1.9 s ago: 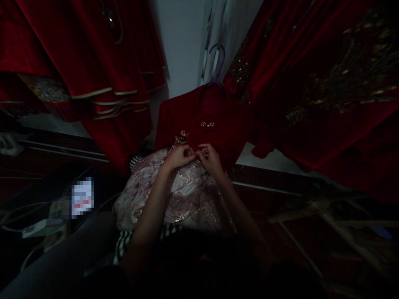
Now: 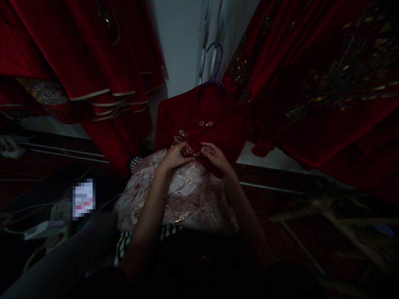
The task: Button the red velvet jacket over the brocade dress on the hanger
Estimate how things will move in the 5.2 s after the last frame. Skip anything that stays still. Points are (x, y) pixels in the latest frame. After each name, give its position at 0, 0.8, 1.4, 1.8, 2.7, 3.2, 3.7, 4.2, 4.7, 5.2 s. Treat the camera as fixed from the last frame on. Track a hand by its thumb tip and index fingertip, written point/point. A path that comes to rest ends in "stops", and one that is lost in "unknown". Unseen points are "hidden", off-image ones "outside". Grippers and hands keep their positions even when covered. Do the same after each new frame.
red velvet jacket: (204, 127) (206, 127) (205, 127) (205, 127) (205, 129) (210, 129) (221, 128) (213, 127) (207, 108) (208, 118)
left hand: (194, 159)/(191, 152) (194, 155)/(193, 152) (197, 157)/(189, 156) (196, 158)/(190, 156) (184, 139)/(184, 137) (201, 130)/(204, 126) (208, 127)/(208, 125) (195, 113)/(196, 96) (165, 105)/(165, 98) (161, 117)/(155, 123)
right hand: (202, 151)/(201, 145) (196, 156)/(199, 152) (197, 155)/(198, 152) (196, 154)/(198, 150) (197, 166)/(196, 156) (204, 169)/(202, 161) (210, 163)/(210, 156) (200, 109)/(217, 105) (231, 109)/(242, 110) (236, 120)/(247, 124)

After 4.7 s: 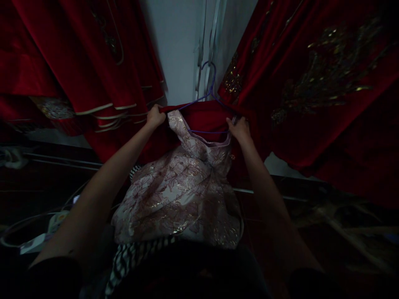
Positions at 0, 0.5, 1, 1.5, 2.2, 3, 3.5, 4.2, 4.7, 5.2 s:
red velvet jacket: (201, 120) (200, 131) (156, 160) stops
left hand: (164, 116)/(164, 109) (160, 127)/(154, 133) (169, 136)/(161, 114) (165, 118)/(165, 117) (200, 145)/(198, 145) (195, 151)/(195, 151) (207, 153)/(206, 155) (159, 127)/(159, 128) (159, 125)/(159, 126) (160, 130)/(160, 125)
right hand: (227, 119)/(237, 119) (231, 129)/(242, 132) (241, 120)/(240, 121) (252, 122)/(249, 122) (249, 128)/(246, 128) (262, 128)/(259, 128) (248, 113)/(245, 112) (246, 111)/(246, 107) (245, 110)/(245, 107) (246, 110)/(246, 110)

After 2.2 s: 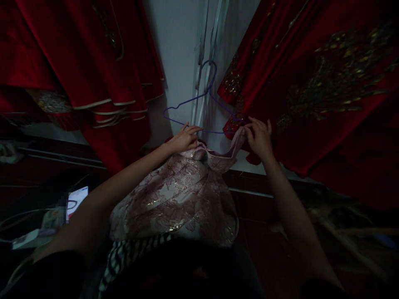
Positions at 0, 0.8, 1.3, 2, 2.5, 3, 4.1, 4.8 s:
red velvet jacket: (153, 149) (153, 149) (153, 149) (153, 149) (153, 149) (153, 149) (153, 149) (154, 159)
left hand: (198, 144)/(197, 144) (194, 150)/(193, 150) (205, 152)/(204, 154) (158, 125)/(158, 126) (158, 123)/(158, 123) (158, 127)/(159, 123) (170, 109)/(169, 103) (158, 157)/(156, 156)
right hand: (248, 129)/(245, 128) (261, 129)/(257, 129) (247, 113)/(244, 112) (245, 111)/(246, 107) (245, 110)/(245, 107) (245, 110)/(245, 110) (242, 113)/(243, 115) (239, 113)/(240, 115)

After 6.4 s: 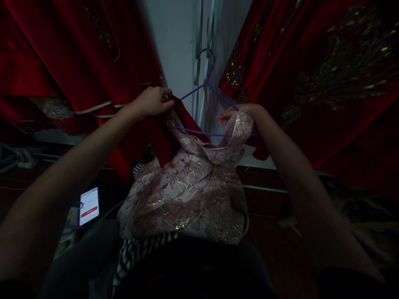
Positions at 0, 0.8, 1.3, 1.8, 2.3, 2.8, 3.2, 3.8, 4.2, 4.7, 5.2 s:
red velvet jacket: (163, 129) (175, 124) (198, 116) (202, 118) (203, 117) (203, 131) stops
left hand: (171, 102)/(169, 100) (166, 100)/(168, 103) (175, 112)/(176, 106) (182, 115)/(180, 108) (172, 124)/(169, 124) (199, 140)/(199, 134) (197, 138)/(194, 136) (202, 140)/(202, 138) (202, 140)/(203, 138) (204, 140)/(205, 140) (200, 136)/(204, 138)

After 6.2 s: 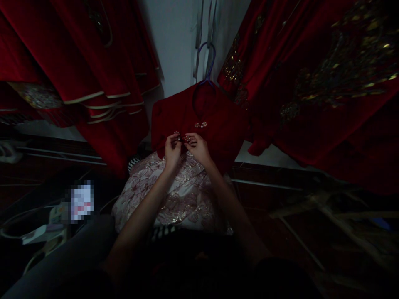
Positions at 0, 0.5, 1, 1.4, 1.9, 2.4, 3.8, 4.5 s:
left hand: (179, 142)/(178, 136) (181, 142)/(179, 136) (180, 140)/(180, 137) (182, 139)/(181, 138) (180, 138)/(180, 134) (183, 155)/(177, 142) (170, 147)/(164, 141) (169, 148)/(167, 141)
right hand: (187, 144)/(186, 136) (186, 143)/(184, 137) (184, 139)/(184, 137) (183, 137)/(182, 137) (184, 136)/(183, 136) (200, 148)/(198, 147) (196, 160)/(196, 156) (206, 152)/(207, 149)

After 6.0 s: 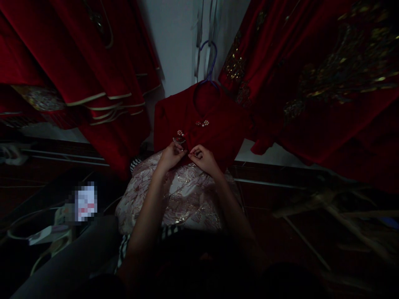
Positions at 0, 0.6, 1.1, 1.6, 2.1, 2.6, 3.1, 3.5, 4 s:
left hand: (186, 151)/(181, 149) (190, 158)/(190, 156) (189, 156)/(190, 156) (188, 156)/(188, 155) (191, 160)/(187, 156) (192, 160)/(187, 158) (193, 157)/(189, 157) (194, 156)/(189, 154) (181, 138)/(184, 138)
right hand: (190, 155)/(191, 154) (192, 154)/(192, 151) (192, 154)/(191, 150) (192, 154)/(190, 151) (201, 156)/(201, 149) (197, 157)/(196, 153) (193, 159)/(193, 155) (196, 161)/(195, 160) (202, 164)/(199, 164)

